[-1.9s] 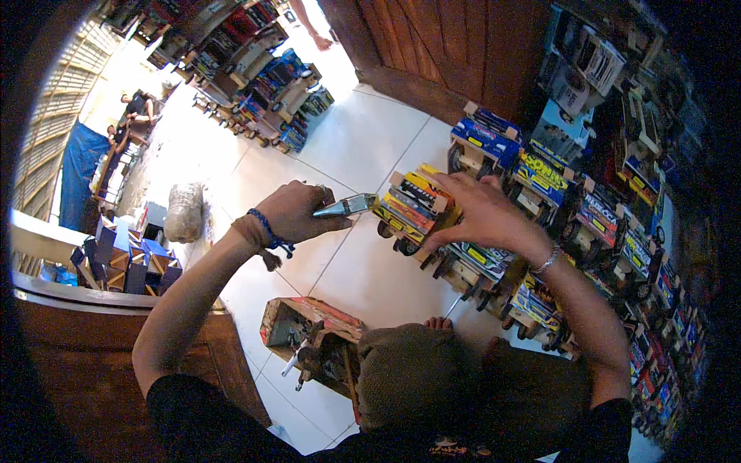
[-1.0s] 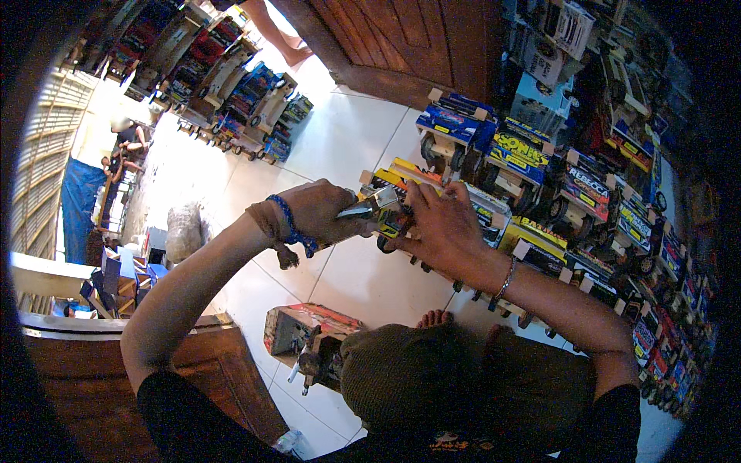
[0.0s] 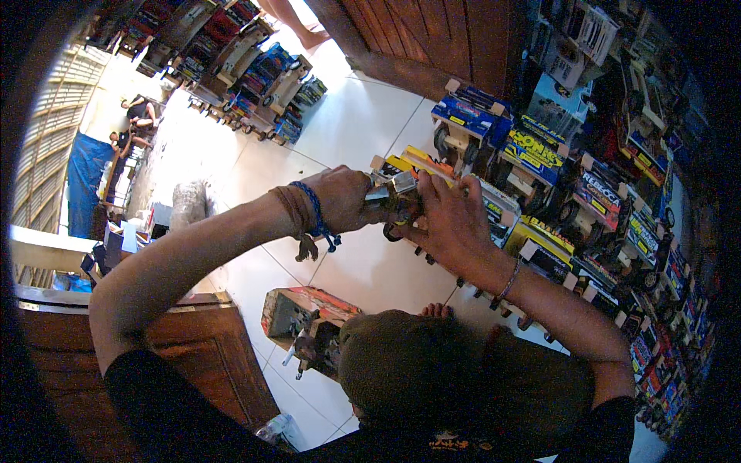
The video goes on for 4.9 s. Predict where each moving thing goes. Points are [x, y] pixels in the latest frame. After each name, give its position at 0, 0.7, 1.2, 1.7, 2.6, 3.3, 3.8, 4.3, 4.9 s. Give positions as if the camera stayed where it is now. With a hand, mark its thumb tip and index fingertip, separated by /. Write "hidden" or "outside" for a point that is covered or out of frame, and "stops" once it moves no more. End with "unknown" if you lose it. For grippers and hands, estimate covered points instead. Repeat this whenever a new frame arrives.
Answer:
metal staple gun: [390, 190] [354, 197] [341, 176] [348, 176] [354, 169] stops
left hand: [393, 217]/[363, 208] [348, 223]/[313, 211] [339, 199]/[318, 183] [345, 195]/[330, 177] [352, 190]/[335, 172] [354, 191]/[333, 174] [354, 191]/[336, 173] [355, 191]/[331, 178] [361, 193]/[335, 181]
right hand: [400, 234]/[424, 177] [397, 237]/[427, 170] [370, 235]/[398, 150] [363, 228]/[390, 155] [361, 215]/[383, 151] stops

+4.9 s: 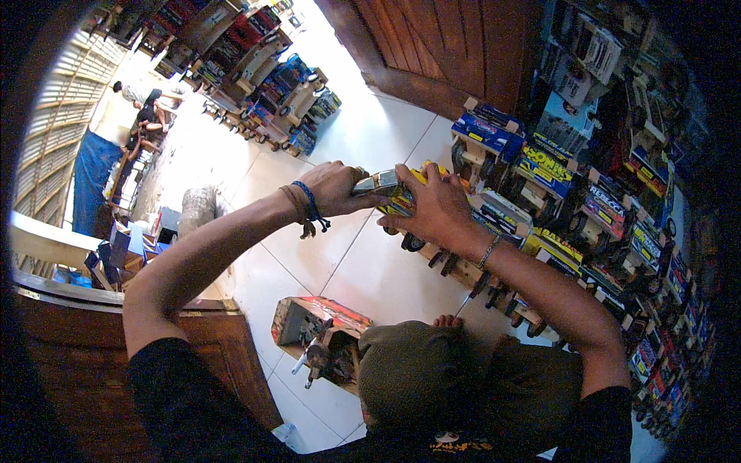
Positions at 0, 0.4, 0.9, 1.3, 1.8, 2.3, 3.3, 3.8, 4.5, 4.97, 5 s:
metal staple gun: [377, 183] [339, 192] [369, 199] [445, 230] [474, 222] [486, 215] [483, 216] [453, 207] [429, 194] [438, 190] [439, 189]
left hand: [382, 203]/[356, 191] [336, 214]/[309, 200] [368, 219]/[344, 203] [443, 250]/[434, 226] [475, 246]/[455, 225] [492, 244]/[457, 225] [493, 244]/[459, 237] [458, 228]/[433, 210] [421, 208]/[424, 188] [430, 208]/[423, 179] [433, 211]/[425, 178]
right hand: [383, 226]/[402, 168] [377, 233]/[404, 166] [435, 186]/[449, 149] [489, 281]/[526, 221] [483, 281]/[518, 236] [475, 280]/[517, 234] [474, 280]/[517, 232] [473, 275]/[522, 222] [439, 264]/[487, 192] stops

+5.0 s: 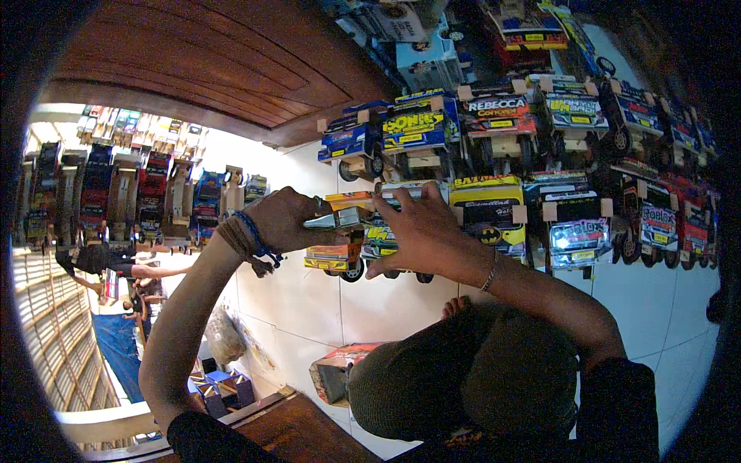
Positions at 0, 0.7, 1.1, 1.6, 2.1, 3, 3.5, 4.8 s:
metal staple gun: [338, 220] [341, 212] [340, 211] [341, 209] [316, 228] [469, 234] [476, 234] [415, 246]
left hand: [338, 244]/[326, 217] [337, 240]/[313, 213] [342, 233]/[322, 211] [347, 238]/[310, 220] [319, 247]/[300, 228] [476, 263]/[460, 237] [486, 258]/[457, 241] [423, 279]/[407, 240]
right hand: [372, 279]/[377, 195] [372, 276]/[372, 200] [370, 274]/[372, 199] [370, 273]/[371, 198] [373, 260]/[385, 174] [500, 286]/[514, 210] [500, 287]/[512, 218] [480, 297]/[476, 201]

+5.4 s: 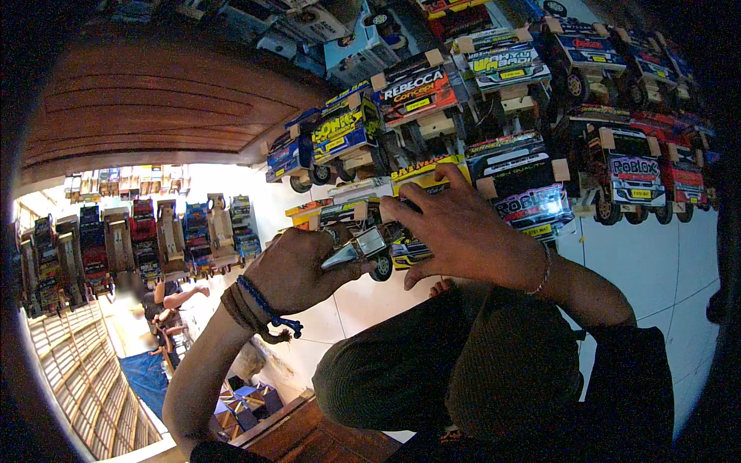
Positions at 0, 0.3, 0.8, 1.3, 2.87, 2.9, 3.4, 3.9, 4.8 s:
metal staple gun: [360, 247] [364, 248] [368, 246] [371, 242] [238, 103] [236, 103] [311, 114] [310, 123] [312, 122]
left hand: [367, 269]/[355, 243] [366, 274]/[356, 239] [375, 268]/[347, 255] [380, 261]/[353, 244] [262, 121]/[254, 125] [254, 116]/[247, 121] [325, 138]/[324, 110] [323, 141]/[313, 139] [334, 139]/[315, 133]
right hand: [411, 278]/[391, 211] [410, 276]/[393, 210] [411, 276]/[393, 218] [414, 279]/[393, 206] [371, 163]/[357, 94] [370, 164]/[356, 94] [363, 161]/[357, 101] [362, 164]/[356, 104] [366, 148]/[352, 87]

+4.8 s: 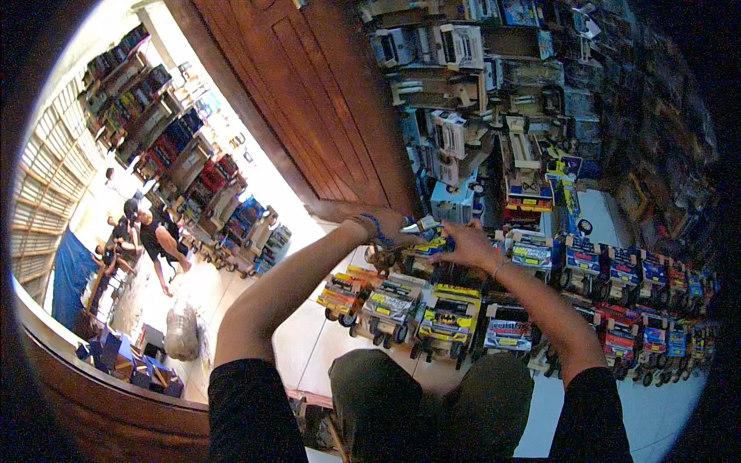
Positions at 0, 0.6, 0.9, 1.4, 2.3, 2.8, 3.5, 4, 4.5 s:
metal staple gun: [419, 227] [316, 343] [341, 348] [334, 363] stops
wooden-handled hammer with red grip: [336, 438] [336, 438] [336, 438] [345, 445] [332, 420] [346, 427] [333, 410] [343, 412] [343, 413]
left hand: [424, 244]/[407, 233] [321, 351]/[315, 357] [356, 354]/[343, 354] [302, 373]/[299, 382] [289, 417]/[287, 409] [296, 423]/[293, 420] [270, 418]/[267, 414] [300, 417]/[295, 413] [287, 415]/[281, 413]
right hand: [431, 261]/[442, 221] [331, 345]/[321, 328] [333, 417]/[341, 411] [345, 452]/[348, 447] [322, 427]/[333, 427] [339, 436]/[347, 435] [327, 416]/[328, 418] [336, 419]/[339, 421] [335, 420]/[337, 422]

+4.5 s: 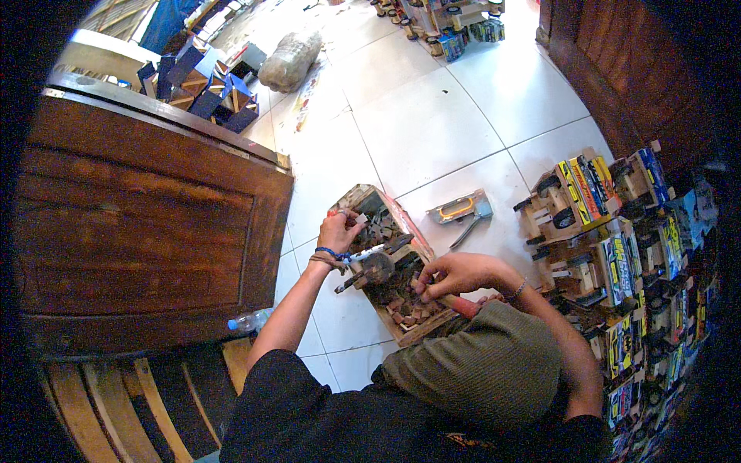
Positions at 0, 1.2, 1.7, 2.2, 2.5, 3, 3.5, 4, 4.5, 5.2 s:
wooden-handled hammer with red grip: [442, 296] [439, 294] [448, 273] [473, 205] [463, 213] [458, 228] [464, 226] [464, 228] [455, 231] [433, 237]
small wooden piece: hidden hidden [363, 207] [405, 174] [427, 198] [444, 230] [450, 231] [448, 231] hidden hidden
small wooden piece: hidden hidden hidden hidden hidden hidden hidden [375, 225] [375, 226] [390, 243]
left hand: [362, 224]/[356, 216] [363, 220]/[362, 219] [351, 202]/[356, 198] [393, 169]/[399, 158] [414, 186]/[416, 183] [366, 237]/[367, 227] [379, 231]/[380, 222] [369, 223]/[370, 220] [366, 222]/[364, 208] [380, 236]/[379, 224]
right hand: [427, 298]/[423, 294] [423, 301]/[418, 292] [427, 273]/[422, 261] [449, 203]/[443, 196] [435, 215]/[433, 212] [439, 234]/[439, 230] [447, 233]/[447, 228] [446, 234]/[447, 230] [436, 238]/[437, 235] [416, 245]/[414, 233]

